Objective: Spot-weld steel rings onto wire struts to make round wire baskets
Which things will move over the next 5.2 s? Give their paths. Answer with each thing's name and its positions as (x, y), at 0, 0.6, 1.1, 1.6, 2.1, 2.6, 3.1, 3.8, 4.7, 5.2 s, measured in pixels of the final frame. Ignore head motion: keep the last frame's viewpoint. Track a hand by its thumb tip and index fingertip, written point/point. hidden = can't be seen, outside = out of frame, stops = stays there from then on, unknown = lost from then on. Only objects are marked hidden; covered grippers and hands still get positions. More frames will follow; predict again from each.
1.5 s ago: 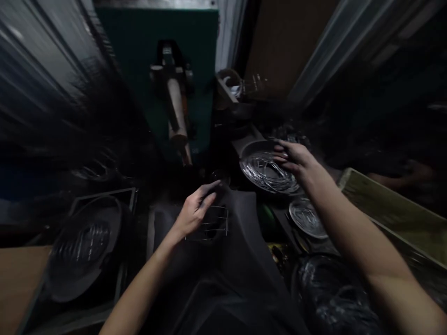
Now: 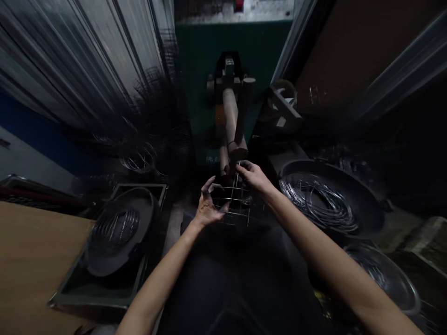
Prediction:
round wire basket: (234, 205) (230, 190) (231, 191) (233, 194) (233, 194) (233, 190) (237, 188) (233, 190) (235, 189) (256, 196)
curved steel handle wire: (236, 180) (238, 177) (237, 181) (244, 177) (244, 177) (234, 170) (236, 166) (238, 168) (246, 164) (247, 177)
left hand: (229, 203)/(214, 178) (224, 190)/(207, 163) unknown
right hand: (232, 164)/(235, 166) (227, 158)/(234, 159) (228, 158)/(230, 159) (306, 185)/(307, 184) (293, 192)/(296, 193) (231, 153)/(230, 155) (231, 152)/(234, 152) (237, 145)/(235, 147) (246, 152)/(248, 151) (321, 207)/(326, 211)

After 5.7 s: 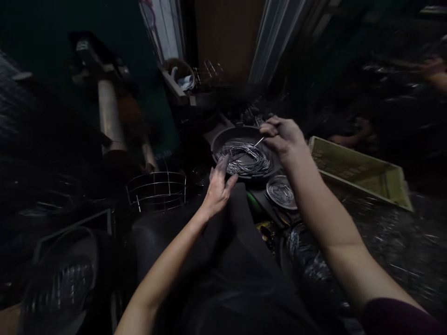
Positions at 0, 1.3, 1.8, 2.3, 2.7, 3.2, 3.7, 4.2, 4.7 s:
round wire basket: (156, 193) (152, 193) (144, 197) (142, 195) (147, 195) (191, 248) (189, 256) (192, 248) (178, 247)
curved steel handle wire: (258, 142) (161, 162) (152, 181) (152, 181) (157, 172) hidden hidden hidden hidden
left hand: (238, 177)/(238, 167) (147, 195)/(128, 185) (139, 196)/(111, 185) (138, 194)/(114, 182) (140, 194)/(112, 181) (172, 257)/(161, 241) (175, 225)/(176, 205) (170, 216)/(167, 205) (172, 202)/(181, 201)
right hand: (272, 110)/(261, 122) (146, 150)/(152, 149) (137, 154)/(149, 158) (139, 157)/(145, 158) (144, 153)/(147, 150) (193, 202)/(192, 194) (185, 194)/(182, 192) (178, 196)/(171, 192) (182, 220)/(180, 223)

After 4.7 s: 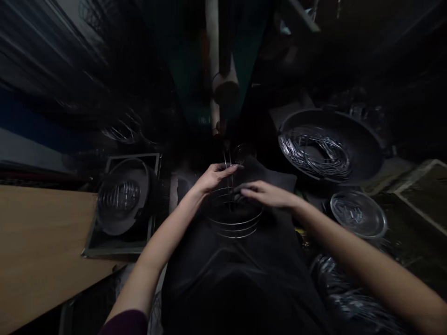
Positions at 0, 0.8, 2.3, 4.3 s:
round wire basket: (234, 212) (232, 201) (220, 148) (214, 152)
left hand: (240, 167)/(243, 170) (223, 203)/(222, 183) (210, 148)/(198, 125) (202, 146)/(187, 123)
right hand: (237, 189)/(230, 190) (227, 180)/(232, 179) (225, 100)/(230, 108) unknown

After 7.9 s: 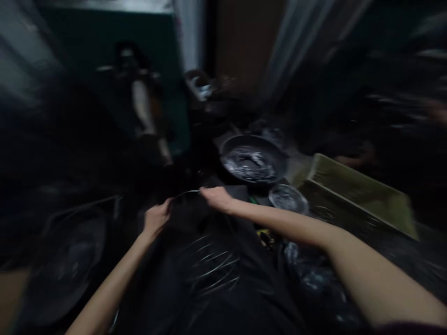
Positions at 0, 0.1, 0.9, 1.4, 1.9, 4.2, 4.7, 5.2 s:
round wire basket: (210, 263) (209, 266) (194, 254) (191, 245) (186, 244) (183, 247) (172, 210) (159, 198)
left hand: (170, 207)/(173, 204) (171, 205)/(173, 202) (156, 183)/(158, 178) (148, 175)/(152, 170) (150, 174)/(152, 169) (150, 245)/(153, 248) (138, 204)/(138, 211) (133, 193)/(143, 198)
right hand: (207, 197)/(201, 194) (207, 196)/(197, 189) (191, 178)/(181, 171) (186, 169)/(175, 163) (183, 168)/(175, 163) (213, 200)/(209, 199) (275, 195)/(278, 197) unknown

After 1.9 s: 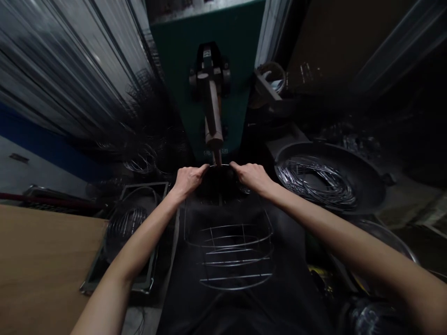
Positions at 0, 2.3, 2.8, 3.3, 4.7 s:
round wire basket: (230, 254) (227, 255) (220, 213) (211, 198) (200, 186)
left hand: (205, 172)/(207, 167) (195, 238)/(197, 242) (192, 198)/(191, 205) (191, 188)/(196, 194) (183, 178)/(190, 185)
right hand: (239, 173)/(231, 164) (269, 217)/(263, 213) (362, 234)/(370, 240) unknown

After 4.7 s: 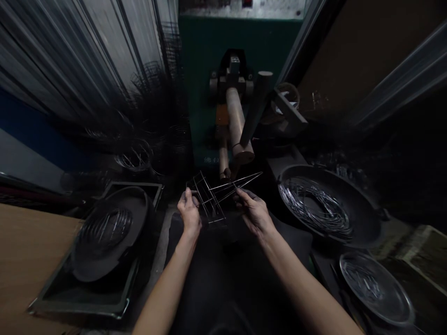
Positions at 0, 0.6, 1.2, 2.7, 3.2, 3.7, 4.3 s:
round wire basket: (206, 198) (206, 202) (202, 197) hidden hidden (215, 210) (199, 205)
left hand: (188, 187)/(194, 195) (188, 181)/(192, 193) (182, 176)/(189, 185) unknown
right hand: (236, 188)/(238, 190) (240, 187)/(243, 190) (246, 211)/(245, 208) (384, 273)/(388, 271) (389, 279)/(395, 281) (306, 228)/(300, 229) (248, 194)/(247, 196)

